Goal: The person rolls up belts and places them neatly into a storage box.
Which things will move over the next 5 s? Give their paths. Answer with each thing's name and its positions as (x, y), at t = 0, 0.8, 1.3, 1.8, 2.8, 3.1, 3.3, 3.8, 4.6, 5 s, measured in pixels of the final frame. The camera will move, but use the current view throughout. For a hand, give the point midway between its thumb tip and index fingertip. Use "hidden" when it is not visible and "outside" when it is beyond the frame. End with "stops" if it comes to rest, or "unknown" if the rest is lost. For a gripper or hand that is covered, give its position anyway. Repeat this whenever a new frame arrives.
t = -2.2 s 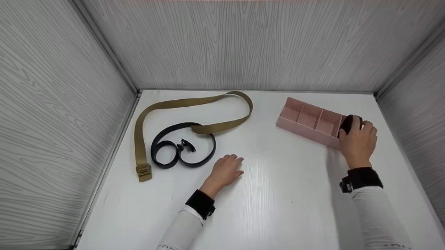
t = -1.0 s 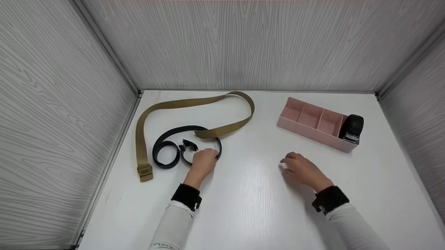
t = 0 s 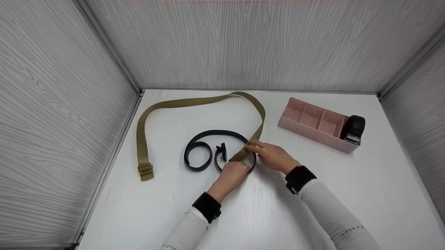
black leather belt: (217, 144) (218, 143) (217, 142) (227, 143) (264, 131) (264, 130) (263, 130) (269, 131) stops
left hand: (242, 167) (240, 168) (231, 153) (209, 151) (222, 167) (229, 168) (232, 160) (229, 149) (233, 150) (237, 156)
right hand: (249, 148) (279, 139) (253, 159) (260, 170) (319, 159) (316, 158) (305, 155) (251, 166) stops

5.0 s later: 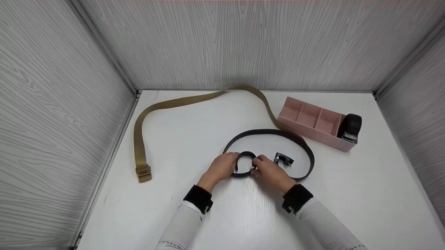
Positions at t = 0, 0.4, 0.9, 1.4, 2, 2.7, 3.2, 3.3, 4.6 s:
left hand: (235, 156) (236, 162) (238, 169) (234, 168) (223, 160) (222, 159) (231, 160) (232, 160) (227, 154)
right hand: (249, 166) (248, 166) (249, 166) (264, 155) (305, 163) (317, 165) (295, 168) (289, 166) (235, 153)

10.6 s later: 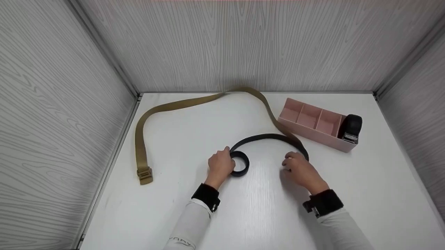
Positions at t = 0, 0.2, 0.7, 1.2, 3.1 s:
black leather belt: (259, 138) (259, 138) (259, 139) (258, 141) (252, 149)
right hand: (280, 164) (264, 162) (248, 161) (248, 159) unknown

